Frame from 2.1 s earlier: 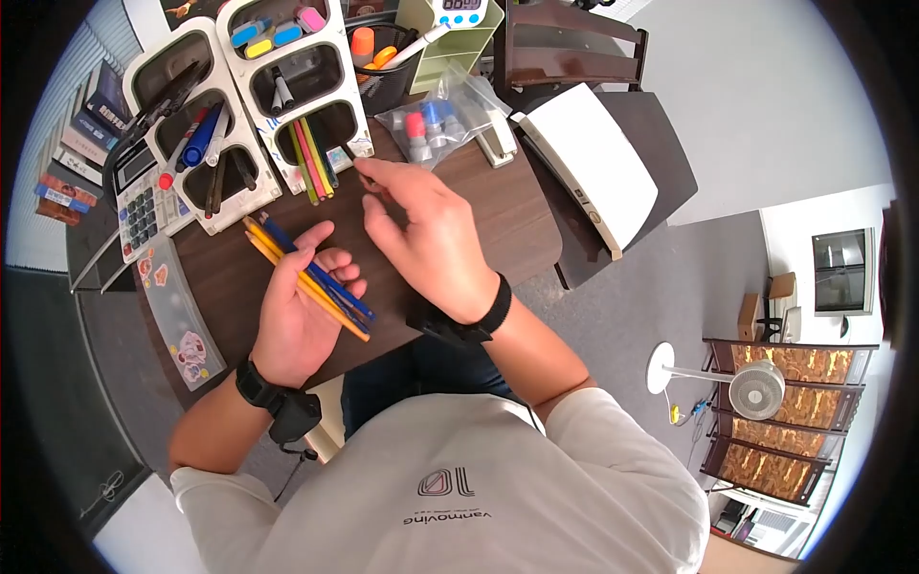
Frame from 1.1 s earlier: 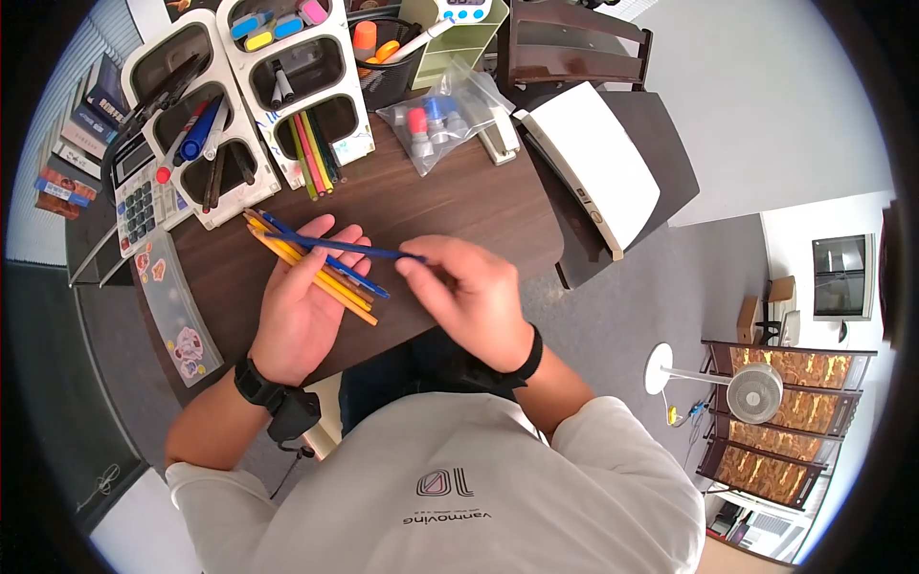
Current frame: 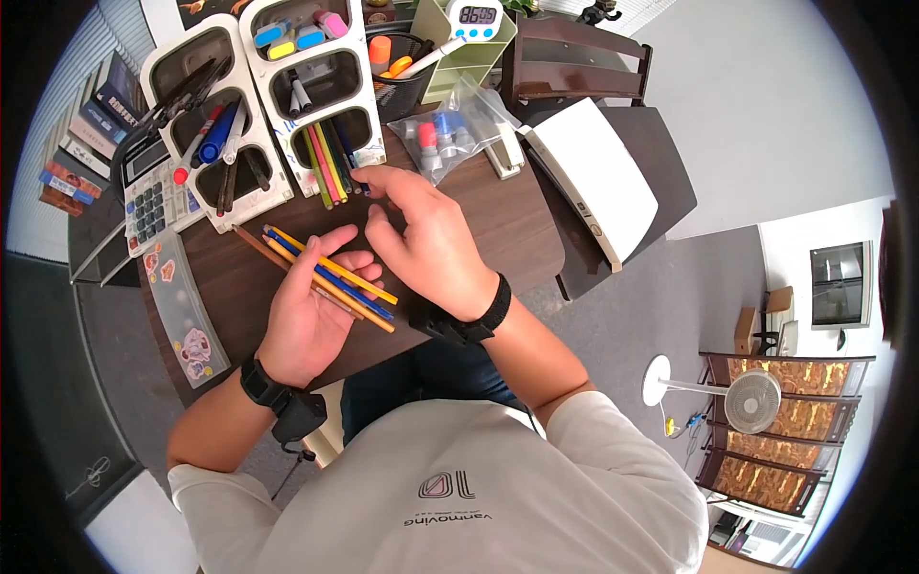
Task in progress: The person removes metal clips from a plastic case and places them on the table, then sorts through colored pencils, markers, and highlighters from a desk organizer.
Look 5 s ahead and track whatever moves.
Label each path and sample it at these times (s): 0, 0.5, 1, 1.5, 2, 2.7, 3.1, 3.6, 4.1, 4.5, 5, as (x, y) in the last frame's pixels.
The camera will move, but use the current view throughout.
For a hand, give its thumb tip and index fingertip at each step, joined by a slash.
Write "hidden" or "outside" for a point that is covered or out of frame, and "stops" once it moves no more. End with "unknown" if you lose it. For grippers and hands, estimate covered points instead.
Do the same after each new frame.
golden yellow pencil: (333, 265) (331, 263) (429, 191) (357, 150) stops
bright blue pencil: (330, 276) (322, 272) (350, 274) (349, 264) (330, 255) (420, 172) (399, 174) (381, 175) (366, 152) stops
light orange pencil: (329, 284) (312, 276) (340, 282) (349, 273) (330, 263) (353, 275) (356, 271) (354, 268) (348, 267) (396, 244) (307, 159)
reddish brown pencil: (297, 273) (297, 276) (307, 273) (317, 262) (309, 260) (323, 261) (325, 256) (325, 253) (322, 256) (319, 259) (313, 256)
left hand: (307, 237)/(352, 229) (297, 238)/(349, 221) (308, 237)/(358, 225) (326, 258)/(360, 242) (323, 259)/(345, 235) (338, 257)/(361, 241) (336, 256)/(360, 242) (339, 256)/(362, 243) (331, 255)/(360, 244) (309, 249)/(351, 241) (302, 240)/(332, 268)
right hand: (377, 211)/(365, 172) (389, 304)/(402, 295) (476, 237)/(482, 205) (380, 211)/(375, 171) (401, 283)/(410, 261) (452, 227)/(463, 199) (422, 200)/(426, 182) (385, 186)/(370, 144) (390, 316)/(386, 271) (441, 288)/(442, 262) (314, 201)/(313, 174)

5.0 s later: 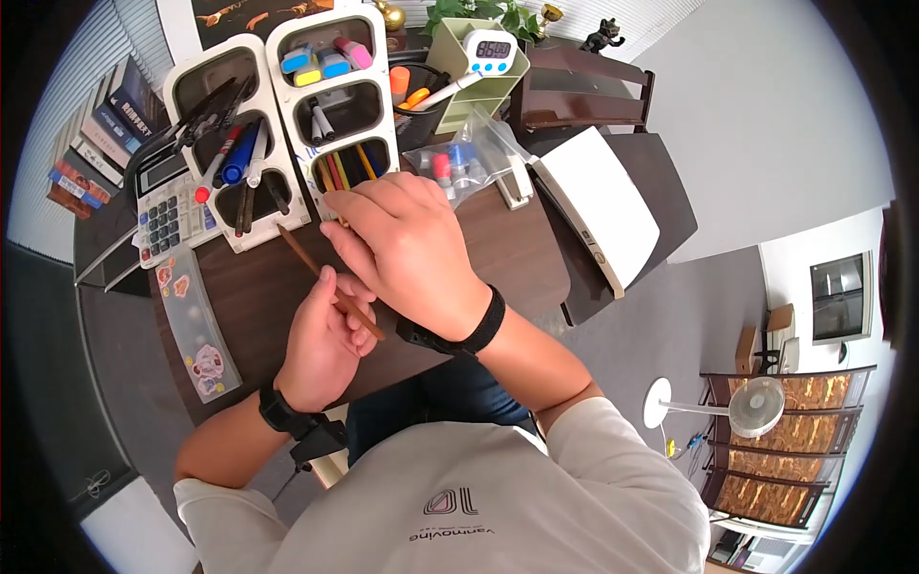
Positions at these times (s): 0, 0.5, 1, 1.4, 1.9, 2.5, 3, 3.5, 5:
reddish brown pencil: (330, 281) (326, 285) (429, 255) (341, 188) (341, 195) (341, 195) (341, 195) (341, 195) hidden
pair of white markers with black caps: (320, 121) (320, 121) (320, 121) (320, 121) (320, 121) (348, 114) (404, 290) (397, 296) (314, 123)
left hand: (322, 266)/(351, 294) (313, 268)/(354, 298) (304, 270)/(373, 279) (298, 258)/(351, 226) (306, 260)/(363, 235) (353, 285)/(390, 269) (382, 308)/(389, 270) (364, 287)/(373, 281) (331, 264)/(386, 265)
right hand: (337, 230)/(337, 203) (378, 365)/(367, 313) (469, 301)/(485, 274) (360, 238)/(355, 213) (366, 187)/(363, 159) (382, 134)/(381, 110) (458, 292)/(450, 270) (429, 322)/(430, 281) (366, 142)/(355, 112)

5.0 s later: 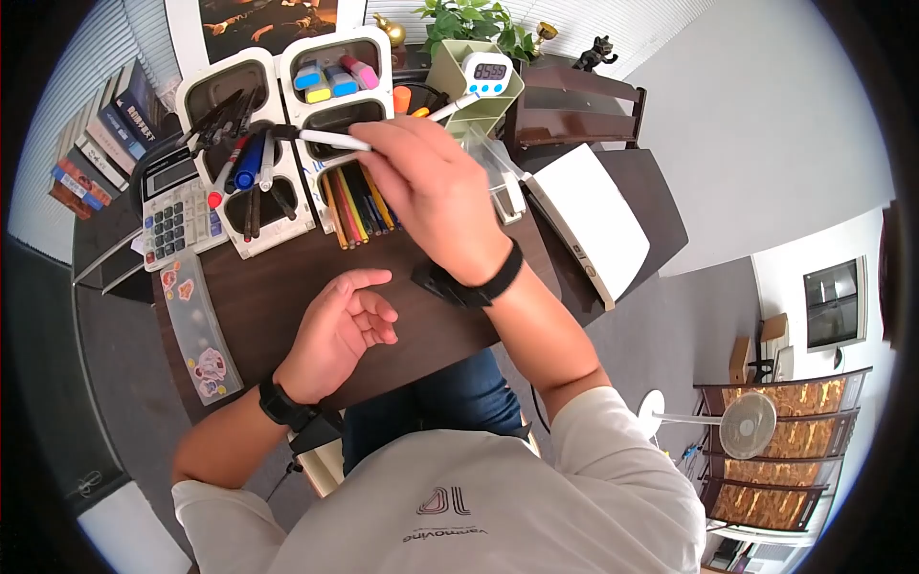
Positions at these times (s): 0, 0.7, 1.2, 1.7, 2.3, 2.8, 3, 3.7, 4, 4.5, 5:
golden yellow pencil: (378, 198) (378, 198) (378, 198) (366, 235) (353, 283) (323, 312) (329, 308) (344, 298) (347, 294) (358, 295) (371, 301)
bright blue pencil: (389, 197) (389, 197) (389, 197) (371, 239) (350, 294) (344, 298) (342, 300) (335, 306) (339, 303) (350, 301) (362, 301)
pink pencil: hidden hidden hidden hidden hidden hidden hidden (343, 288) (354, 287) (420, 236) (342, 192)
light yellow pencil: hidden hidden hidden hidden hidden hidden hidden (335, 291) (340, 289) (351, 288) (363, 297)
dark green pencil: hidden hidden hidden hidden (332, 315) (329, 313) (327, 312) (323, 309) (330, 308) (340, 309) (350, 307)
left hand: (335, 272)/(387, 275) (319, 266)/(364, 259) (298, 255)/(324, 239) (291, 256)/(322, 263) (366, 295)/(375, 277) (345, 298)/(350, 307) (376, 310)/(366, 311) (329, 271)/(356, 263) (334, 272)/(363, 259) (338, 269)/(371, 263) (342, 290)/(374, 271)
right hand: (374, 158)/(365, 130) (367, 184)/(358, 157) (410, 184)/(352, 224) (361, 214)/(358, 239) (385, 329)/(391, 299) (366, 338)/(370, 295) (372, 329)/(373, 286) (382, 358)/(388, 307) (398, 338)/(399, 314) (454, 273)/(470, 255) (349, 245)/(352, 227)

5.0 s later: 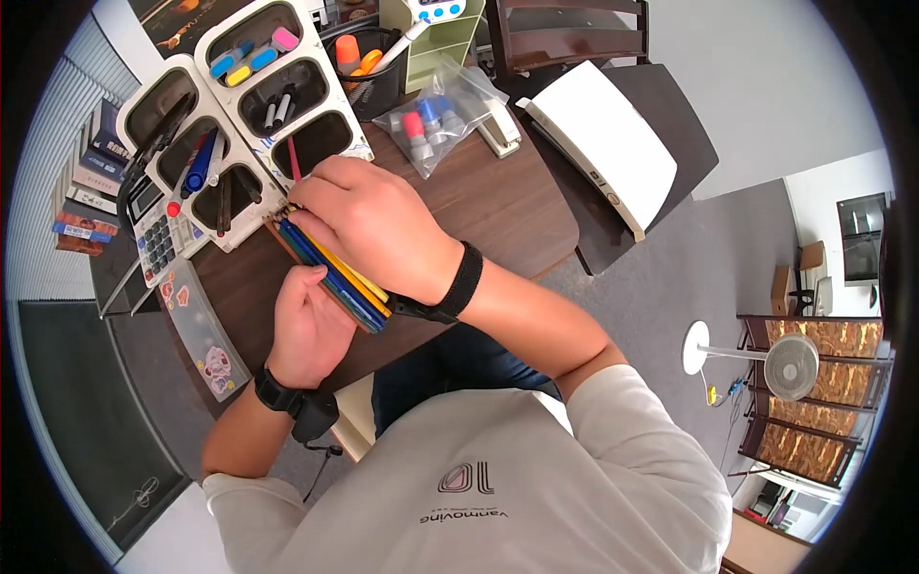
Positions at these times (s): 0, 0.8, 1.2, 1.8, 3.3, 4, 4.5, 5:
golden yellow pencil: (345, 273) (344, 277) (336, 272) (340, 265) (363, 230) (317, 165) stops
bright blue pencil: (336, 274) (335, 279) (334, 282) (334, 275) (334, 272) (339, 263) (339, 260) (376, 260)
light yellow pencil: (346, 267) (336, 259) (334, 258) (325, 159) (309, 173) stops
right hand: (306, 219)/(304, 200) (387, 291)/(396, 271) (388, 290)/(384, 268) (339, 201)/(331, 177) (439, 264)/(442, 240) (343, 202)/(323, 177) (370, 252)/(378, 232) (428, 275)/(422, 258)

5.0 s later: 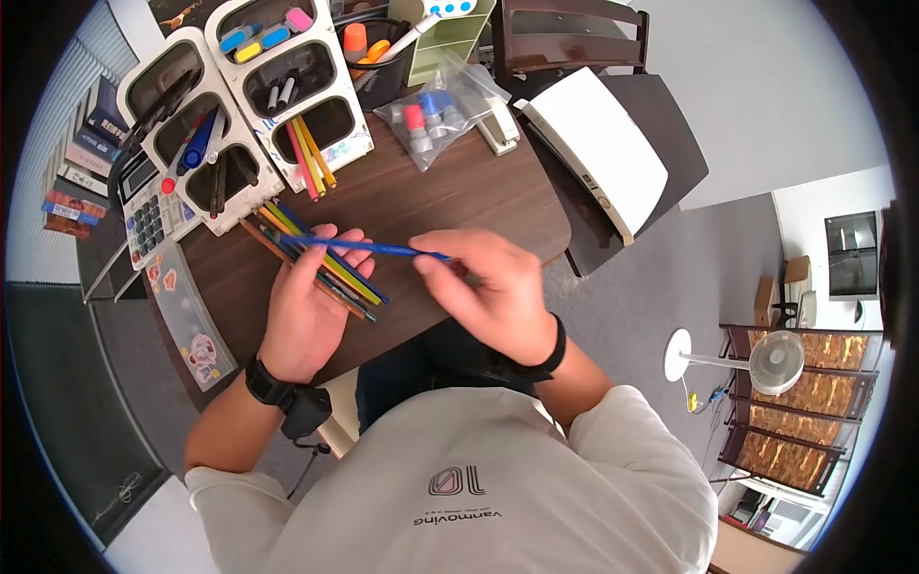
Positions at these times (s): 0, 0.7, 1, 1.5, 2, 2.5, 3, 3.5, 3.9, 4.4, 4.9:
dark blue pencil: hidden (332, 251) (334, 251) (354, 248) (365, 142) (330, 146) (333, 151) (333, 151) (333, 151) hidden hidden
bright blue pencil: (373, 248) (325, 152) stops
light orange pencil: (314, 258) (317, 254) (316, 254) (317, 255) (324, 247) (322, 246) (313, 244) (322, 247) (318, 243) (320, 243) (338, 241)
olive green pencil: (324, 255) (326, 252) (325, 251) (324, 246) (334, 243) (331, 243) (324, 241) (402, 199) (341, 144) (333, 147) (333, 147)
right hand: (427, 265)/(422, 247) (348, 210)/(331, 168) (358, 205)/(350, 162) (405, 267)/(409, 251) (392, 187)/(387, 149) (361, 187)/(339, 151) (373, 288)/(392, 275) (458, 233)/(460, 206) (369, 189)/(359, 154) (372, 197)/(358, 157) (404, 265)/(408, 249)

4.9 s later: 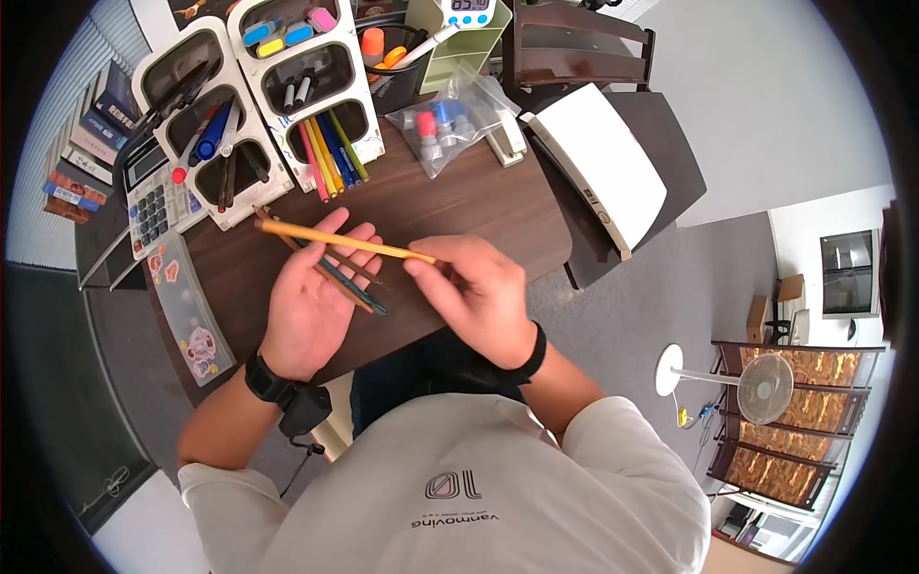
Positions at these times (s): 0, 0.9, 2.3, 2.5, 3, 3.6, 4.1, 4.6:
dark brown pencil: (339, 257) (329, 243) (356, 144) (356, 144) hidden hidden hidden hidden
light orange pencil: (349, 243) (349, 145) stops
reddish brown pencil: (316, 265) (323, 252) (331, 247) (333, 250) (332, 250) (325, 248) (313, 241) (395, 253)
dark green pencil: (332, 270) (338, 254) (346, 250) (346, 250) (367, 244) (321, 156) (309, 166) (309, 166)
left hand: (312, 242)/(345, 213) (327, 254)/(340, 219) (329, 247)/(338, 224) (326, 246)/(331, 229) (324, 242)/(339, 225) (314, 240)/(338, 228) (305, 233)/(327, 232) (297, 239)/(347, 239)
right hand: (412, 269)/(417, 254) (379, 195)/(368, 153) (388, 195)/(381, 153) (400, 228)/(402, 195) (431, 274)/(432, 254) (350, 191)/(343, 161) (358, 286)/(346, 244) (427, 281)/(433, 260)

